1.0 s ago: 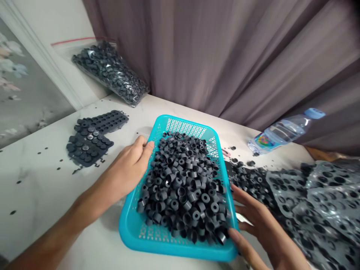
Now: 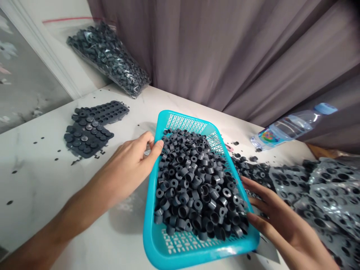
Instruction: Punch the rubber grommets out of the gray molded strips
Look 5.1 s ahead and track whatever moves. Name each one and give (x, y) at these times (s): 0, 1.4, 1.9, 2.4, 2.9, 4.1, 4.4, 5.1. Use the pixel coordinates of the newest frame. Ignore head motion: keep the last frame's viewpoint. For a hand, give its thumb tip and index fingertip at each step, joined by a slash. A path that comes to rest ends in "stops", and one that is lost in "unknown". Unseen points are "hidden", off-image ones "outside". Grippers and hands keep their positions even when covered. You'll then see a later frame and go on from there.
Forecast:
teal basket of rubber grommets: (196, 186) (205, 189) (204, 193) (203, 187) (198, 188) (214, 191) (219, 192) (226, 191)
left hand: (163, 143)/(151, 155) (168, 141)/(157, 149) (167, 141)/(158, 149) (169, 142)/(159, 150) (166, 139)/(158, 149) (154, 142)/(145, 145) (152, 140)/(145, 145) (153, 134)/(146, 139)
right hand: (249, 211)/(244, 179) (252, 217)/(241, 187) (247, 218)/(237, 187) (255, 219)/(245, 187) (250, 216)/(239, 188) (241, 236)/(236, 193) (240, 243)/(235, 196) (242, 240)/(237, 188)

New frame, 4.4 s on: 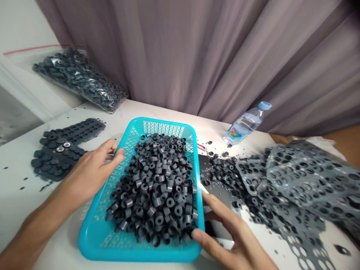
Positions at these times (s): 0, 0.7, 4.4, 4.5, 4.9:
teal basket of rubber grommets: (148, 187) (150, 184) (145, 127) stops
gray molded grommet strip: (65, 146) (65, 146) hidden hidden (190, 259)
long white punch tool: hidden hidden (228, 196) (217, 207) (225, 201)
right hand: (201, 232)/(201, 191) (201, 228)/(200, 183) (227, 213)/(223, 192) (209, 250)/(207, 201) (216, 209)/(208, 187)

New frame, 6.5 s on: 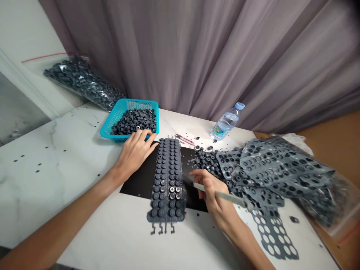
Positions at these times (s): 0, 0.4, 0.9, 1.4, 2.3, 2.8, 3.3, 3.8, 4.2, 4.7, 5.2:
teal basket of rubber grommets: (132, 121) (129, 122) (127, 124) stops
gray molded grommet strip: (168, 178) (168, 178) (168, 178) (169, 176) (169, 175) (169, 175) (169, 174) (169, 174) (170, 178) (170, 171) (170, 167)
long white punch tool: (222, 196) (226, 218) (227, 250) (225, 251) outside (224, 263) (218, 269) (229, 234) (227, 226) (224, 230) (214, 222)
left hand: (156, 143)/(156, 135) (148, 143)/(142, 141) (144, 145)/(137, 142) (178, 216)/(178, 209) (178, 214)/(178, 204) (179, 216)/(178, 203) (178, 216)/(178, 203) (180, 219)/(178, 205) (174, 181)/(171, 164) (176, 156)/(168, 137) (173, 149)/(172, 137)
right hand: (202, 177)/(191, 180) (195, 208)/(195, 208) (194, 224)/(188, 223) (190, 227)/(186, 223) (191, 222)/(180, 209) (191, 224)/(184, 222) (187, 223)/(180, 213) (211, 193)/(210, 185) (209, 193)/(208, 187) (207, 192)/(204, 192) (190, 192)/(188, 190)

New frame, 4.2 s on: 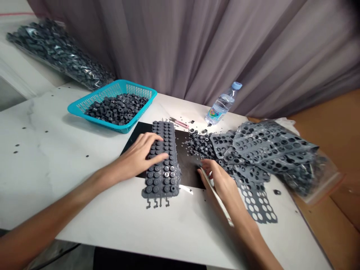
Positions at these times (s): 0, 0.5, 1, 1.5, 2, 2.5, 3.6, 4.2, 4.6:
gray molded grommet strip: (163, 158) (164, 153) (164, 149) (162, 151) (162, 151) (162, 148) (164, 145) stops
long white punch tool: (217, 197) (214, 200) (205, 194) (198, 191) (201, 195) (196, 200) (187, 206) (196, 191) (192, 193)
pink thread snips: (179, 123) (179, 123) (179, 123) (180, 121) (187, 118) stops
left hand: (167, 159)/(165, 144) (170, 138)/(161, 119) (167, 130)/(166, 118) (176, 118)/(177, 115) (186, 116)/(191, 114) (172, 131)/(169, 119) (165, 171)/(163, 165) (161, 167)/(162, 164) (161, 166)/(163, 164)
right hand: (202, 170)/(201, 165) (200, 169)/(197, 170) (183, 168)/(181, 167) (176, 172)/(175, 171) (179, 174)/(178, 173) (172, 175)/(171, 175) (170, 171)/(169, 165) (174, 169)/(175, 167) (167, 173)/(170, 170)

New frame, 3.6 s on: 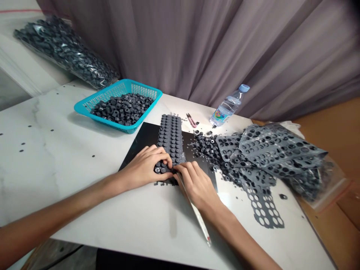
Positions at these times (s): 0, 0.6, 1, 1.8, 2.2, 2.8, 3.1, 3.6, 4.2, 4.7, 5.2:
long white punch tool: (195, 210) (204, 195) (201, 197) (199, 198) (206, 194) (207, 199) (206, 200) (207, 193) (211, 205) (207, 209) (211, 189)
left hand: (172, 173)/(170, 167) (168, 169)/(169, 166) (167, 168)/(169, 166) (168, 169)/(169, 166) (169, 169)/(169, 167) (174, 173)/(175, 168) (174, 174)/(174, 169) (175, 175)/(175, 171) (174, 174)/(175, 172) stops
right hand: (177, 174)/(176, 167) (181, 172)/(182, 170) (175, 176)/(177, 173) (175, 175)/(177, 174) (189, 164)/(188, 164) (182, 180)/(183, 179) (181, 177)/(181, 174) (194, 165)/(192, 159) (184, 184)/(184, 181) (183, 182)/(180, 177) (201, 164)/(199, 157)

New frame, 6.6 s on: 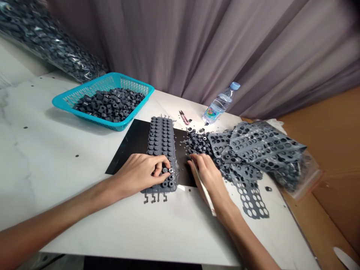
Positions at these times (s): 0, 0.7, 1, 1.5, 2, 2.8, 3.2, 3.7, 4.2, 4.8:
long white punch tool: (204, 190) (200, 203) (198, 200) (203, 201) (199, 202) (203, 194) (196, 195) (189, 196) (197, 197) (191, 203)
right hand: (189, 163)/(188, 158) (175, 178)/(172, 173) (183, 168)/(182, 160) (177, 176)/(177, 172) (170, 182)/(171, 177) (181, 171)/(182, 166) (171, 177)/(171, 175) (176, 167)/(173, 157) (172, 178)/(173, 176) (170, 174)/(168, 166)

